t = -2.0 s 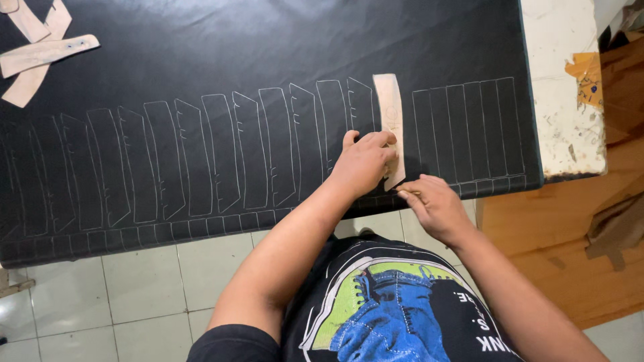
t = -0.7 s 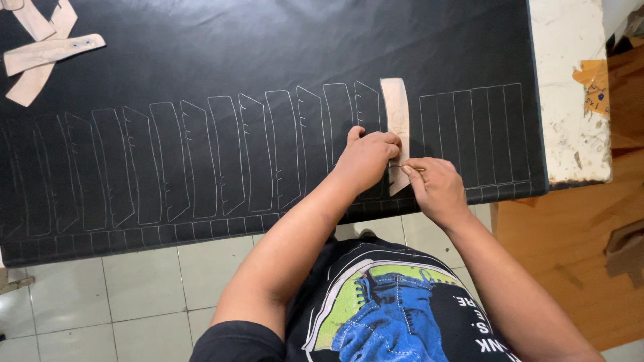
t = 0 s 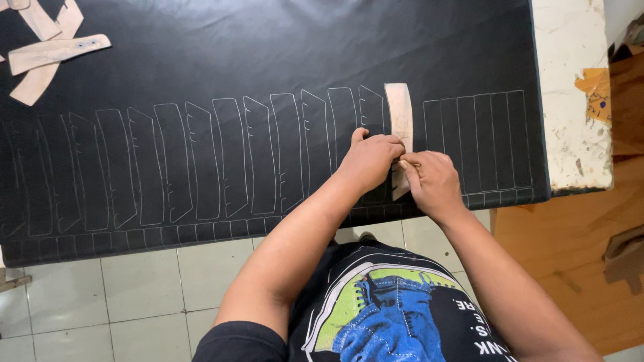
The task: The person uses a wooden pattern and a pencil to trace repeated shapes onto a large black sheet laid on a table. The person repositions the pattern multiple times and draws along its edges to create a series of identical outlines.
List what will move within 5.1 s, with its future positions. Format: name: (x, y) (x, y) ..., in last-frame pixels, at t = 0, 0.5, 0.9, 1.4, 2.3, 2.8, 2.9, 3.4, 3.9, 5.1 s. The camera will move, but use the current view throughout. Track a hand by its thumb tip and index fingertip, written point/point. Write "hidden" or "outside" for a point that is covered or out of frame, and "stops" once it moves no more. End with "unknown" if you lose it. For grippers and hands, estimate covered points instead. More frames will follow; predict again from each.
curved pale wooden pattern with notches: (402, 138) (402, 148) (403, 168) (372, 235) (190, 169) (199, 151) (199, 149) (199, 151) (194, 162) (191, 153)
thin yellow pencil: (411, 164) (429, 176) (428, 213) (447, 246) (399, 152) (411, 72) (410, 73) (407, 118) (378, 208) (332, 84)
left hand: (388, 159)/(398, 159) (386, 178)/(387, 160) (402, 203)/(397, 197) (375, 264)/(383, 266) (185, 206)/(174, 197) (197, 190)/(183, 179) (198, 190)/(184, 179) (196, 192)/(183, 181) (191, 202)/(179, 192) (185, 194)/(171, 182)
right hand: (402, 163)/(402, 160) (422, 183)/(414, 179) (427, 216)/(415, 206) (439, 255)/(424, 245) (390, 150)/(391, 147) (395, 71)/(397, 70) (393, 73)/(395, 73) (397, 117)/(400, 117) (365, 210)/(366, 207) (316, 83)/(320, 84)

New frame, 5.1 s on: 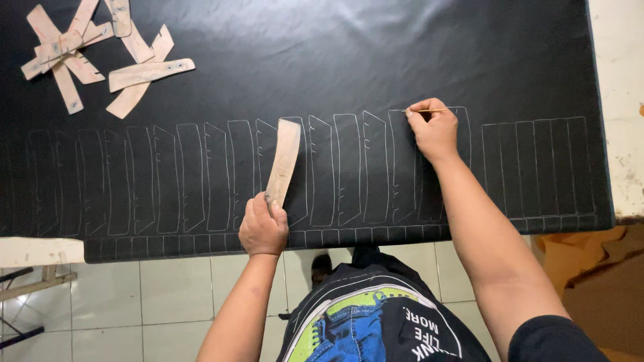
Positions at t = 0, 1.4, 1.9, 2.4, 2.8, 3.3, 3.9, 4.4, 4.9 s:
curved pale wooden pattern with notches: (284, 167) (278, 169) (275, 166) (272, 169) (257, 176) (145, 245) (82, 164) (83, 167) (64, 171)
thin yellow pencil: (425, 111) (366, 137) (353, 116) (330, 227) (323, 234) (305, 216) (257, 116) (253, 155) (225, 242)
left hand: (276, 205)/(264, 193) (268, 208)/(257, 196) (266, 205)/(254, 193) (264, 209)/(253, 199) (248, 217)/(241, 207) (148, 279)/(154, 273) (64, 191)/(72, 192) (74, 190)/(74, 194) (59, 192)/(60, 200)
right hand: (409, 109)/(412, 110) (354, 139)/(357, 137) (340, 117)/(343, 116) (318, 233)/(318, 230) (312, 236)/(312, 233) (291, 216)/(293, 214) (242, 114)/(249, 115) (241, 152)/(244, 151) (213, 235)/(218, 233)

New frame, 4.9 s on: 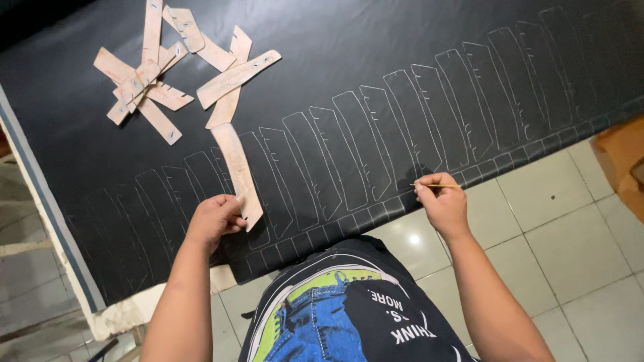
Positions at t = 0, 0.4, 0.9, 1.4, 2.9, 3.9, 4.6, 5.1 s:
curved pale wooden pattern with notches: (238, 175) (234, 180) (230, 176) (228, 175) (225, 178) (220, 185) (129, 193) (107, 199)
thin yellow pencil: (437, 186) (430, 189) (353, 96) (355, 91) (289, 115) (313, 224) (234, 152) (214, 146)
left hand: (242, 197)/(241, 207) (236, 201)/(238, 209) (232, 197)/(234, 206) (232, 196)/(234, 204) (227, 199)/(231, 207) (225, 207)/(228, 215) (130, 220)/(132, 218) (114, 226)/(112, 227)
right hand: (419, 184)/(421, 182) (413, 186)/(415, 184) (336, 96)/(339, 94) (338, 91)/(341, 92) (273, 116)/(277, 115) (303, 232)/(302, 228) (223, 156)/(225, 154) (199, 144)/(202, 143)

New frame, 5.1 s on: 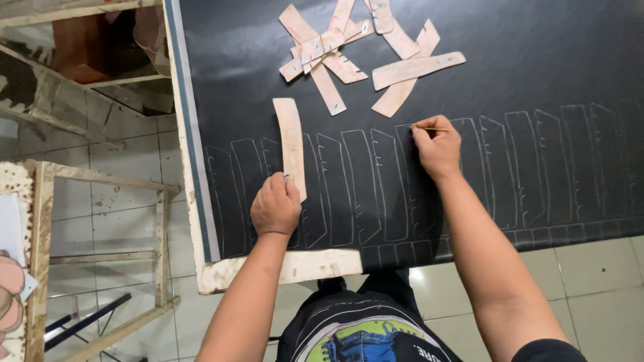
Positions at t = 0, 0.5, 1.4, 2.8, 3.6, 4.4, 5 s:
curved pale wooden pattern with notches: (292, 151) (291, 154) (297, 156) (292, 153) (230, 141) (225, 146) (221, 150)
thin yellow pencil: (431, 129) (421, 240) (406, 183) (365, 244) (313, 138) (294, 218) (293, 245)
left hand: (290, 181)/(283, 180) (289, 185)/(281, 183) (295, 184)/(288, 184) (291, 185)/(284, 185) (226, 177)/(226, 176) (223, 182)/(218, 179) (218, 186)/(216, 184)
right hand: (413, 123)/(415, 123) (408, 241)/(409, 236) (394, 185)/(394, 182) (355, 248)/(354, 244) (300, 142)/(302, 139) (289, 222)/(288, 221) (288, 251)/(284, 248)

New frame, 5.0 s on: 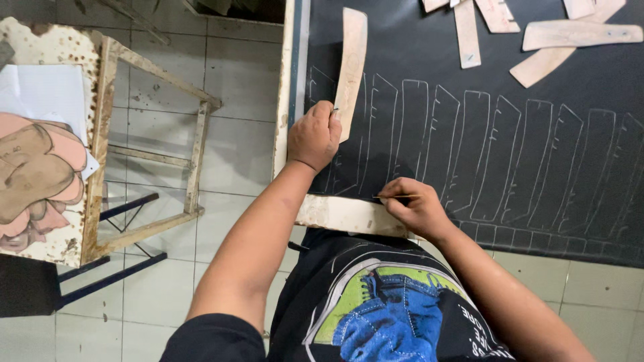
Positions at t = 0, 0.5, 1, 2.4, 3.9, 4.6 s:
curved pale wooden pattern with notches: (350, 75) (305, 40) (302, 35) (316, 51) (371, 146) (371, 140)
thin yellow pencil: (396, 197) (379, 67) (371, 71) (459, 168) (472, 204) (548, 187)
left hand: (336, 115)/(331, 112) (293, 74)/(292, 72) (291, 68)/(290, 70) (307, 86)/(302, 78) (360, 179)/(354, 160) (361, 175)/(351, 154)
right hand: (389, 201)/(386, 197) (364, 69)/(366, 67) (358, 75)/(358, 72) (464, 170)/(457, 156) (470, 209)/(476, 191) (548, 187)/(558, 173)

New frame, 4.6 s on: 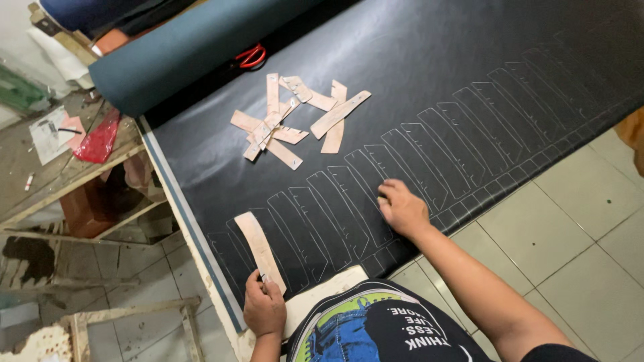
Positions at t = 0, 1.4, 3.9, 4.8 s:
curved pale wooden pattern with notches: (261, 253) (262, 247) (354, 218) (347, 232)
thin yellow pencil: (382, 199) (484, 122) hidden hidden
large black sheet with traced outlines: (443, 65) (443, 65) (443, 65) (461, 71)
left hand: (269, 281)/(256, 272) (274, 255)/(261, 247) (383, 225)/(369, 223) (291, 299)/(261, 301)
right hand: (381, 200)/(381, 188) (482, 123)/(486, 109) (562, 67)/(561, 64) (474, 214)/(478, 229)

